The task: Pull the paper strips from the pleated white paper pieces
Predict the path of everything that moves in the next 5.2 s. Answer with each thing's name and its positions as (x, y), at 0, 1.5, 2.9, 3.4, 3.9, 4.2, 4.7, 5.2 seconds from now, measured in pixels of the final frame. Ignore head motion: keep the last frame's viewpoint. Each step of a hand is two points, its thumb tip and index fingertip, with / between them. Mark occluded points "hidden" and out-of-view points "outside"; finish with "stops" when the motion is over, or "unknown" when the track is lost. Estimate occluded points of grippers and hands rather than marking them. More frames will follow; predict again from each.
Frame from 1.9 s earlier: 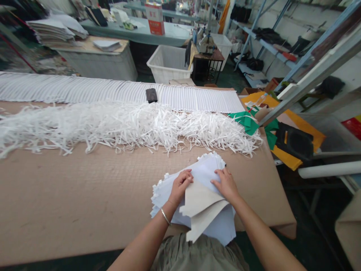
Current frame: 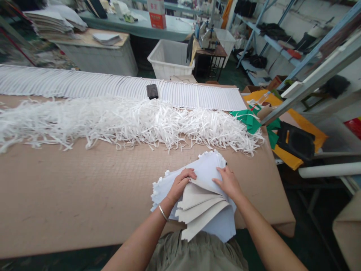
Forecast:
stack of white triangular paper pieces: (202, 203) (201, 202) (201, 191) (204, 195) (204, 194) (203, 197) (203, 195) (202, 193)
left hand: (191, 177)/(195, 180) (191, 178)/(194, 174) (187, 174)/(191, 179) (189, 174)/(194, 176) (188, 174)/(195, 175) (187, 173)/(192, 170) stops

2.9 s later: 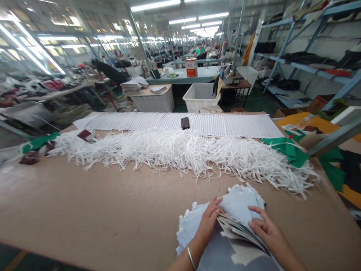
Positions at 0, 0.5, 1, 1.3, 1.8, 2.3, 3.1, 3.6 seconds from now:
stack of white triangular paper pieces: (237, 237) (242, 244) (241, 244) (240, 247) (240, 244) (238, 241) (238, 245) (236, 243)
left hand: (219, 211)/(225, 217) (222, 211)/(227, 215) (221, 210)/(228, 214) (219, 209)/(224, 206) (219, 208)/(224, 206) (219, 209)/(224, 208) (221, 208)/(227, 208) (221, 208)/(224, 204)
right hand: (252, 220)/(248, 209) (252, 223)/(250, 214) (256, 223)/(252, 215) (257, 220)/(256, 209) (258, 218)/(256, 208) (259, 215)/(256, 204) (254, 219)/(250, 213) (254, 217)/(251, 213)

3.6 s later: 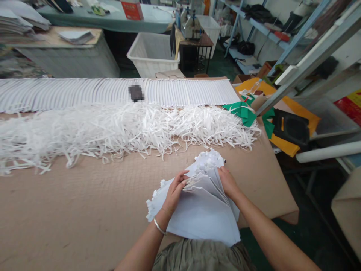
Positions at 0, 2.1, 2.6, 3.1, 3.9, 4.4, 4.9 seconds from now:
stack of white triangular paper pieces: (201, 205) (203, 204) (203, 202) (201, 202) (203, 197) stops

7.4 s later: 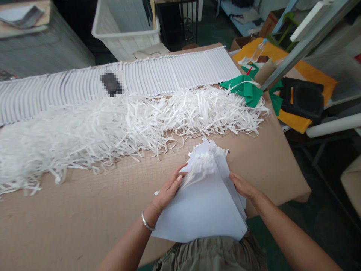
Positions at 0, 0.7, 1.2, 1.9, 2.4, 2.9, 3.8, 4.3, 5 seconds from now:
stack of white triangular paper pieces: (202, 203) (141, 223) (98, 237) (94, 245) stops
stack of white triangular paper pieces: hidden (207, 185) (187, 205) (204, 210) (210, 213) (210, 215) (208, 221) (205, 227) (203, 228)
left hand: (181, 177)/(185, 167) (120, 222)/(119, 201) (84, 216)/(74, 208) (186, 214)/(180, 192) (202, 185)/(195, 171) (196, 178)/(195, 168) (190, 201)/(186, 187) (187, 190)/(190, 178) (180, 193)/(193, 187)
right hand: (229, 175)/(219, 174) (153, 215)/(164, 177) (197, 172)/(200, 165) (222, 186)/(229, 171) (220, 183)/(227, 170) (225, 175)/(232, 164) (225, 193)/(224, 181) (218, 196)/(217, 194) (218, 205)/(219, 208)

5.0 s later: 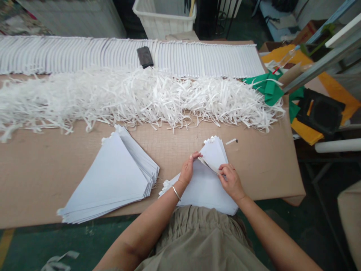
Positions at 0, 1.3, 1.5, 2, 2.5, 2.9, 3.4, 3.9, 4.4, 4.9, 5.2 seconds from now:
stack of white triangular paper pieces: (206, 183) (204, 173) (205, 181) (206, 181) (207, 182) stops
left hand: (191, 156)/(201, 157) (200, 176)/(196, 157) (197, 173)/(199, 168) (198, 170)/(197, 160) (199, 171)/(197, 159) (196, 170)/(198, 173) (191, 169)/(196, 175) (192, 175)/(195, 174) (194, 174)/(196, 171) (190, 170)/(192, 170) (195, 168)/(196, 169)
right hand: (220, 175)/(220, 178) (215, 170)/(214, 164) (220, 167)/(216, 164) (217, 168)/(215, 160) (215, 169)/(215, 163) (214, 165)/(214, 156) (213, 166)/(212, 158) (215, 166)/(213, 159) (217, 166)/(216, 159) (220, 165)/(218, 158) (219, 167)/(217, 162)

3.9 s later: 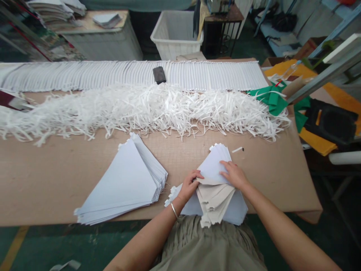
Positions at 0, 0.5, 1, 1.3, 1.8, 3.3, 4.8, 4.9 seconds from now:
left hand: (200, 180)/(203, 179) (202, 179)/(204, 177) (198, 175)/(200, 175) (203, 174)/(204, 174) (200, 177)/(201, 164) (202, 173)/(204, 178) (204, 177)/(207, 171) (203, 174)/(207, 177)
right hand: (222, 172)/(220, 165) (224, 172)/(223, 166) (227, 171)/(225, 165) (226, 174)/(223, 169) (225, 178)/(224, 168) (226, 174)/(226, 166) (228, 167)/(226, 164) (225, 169)/(225, 163)

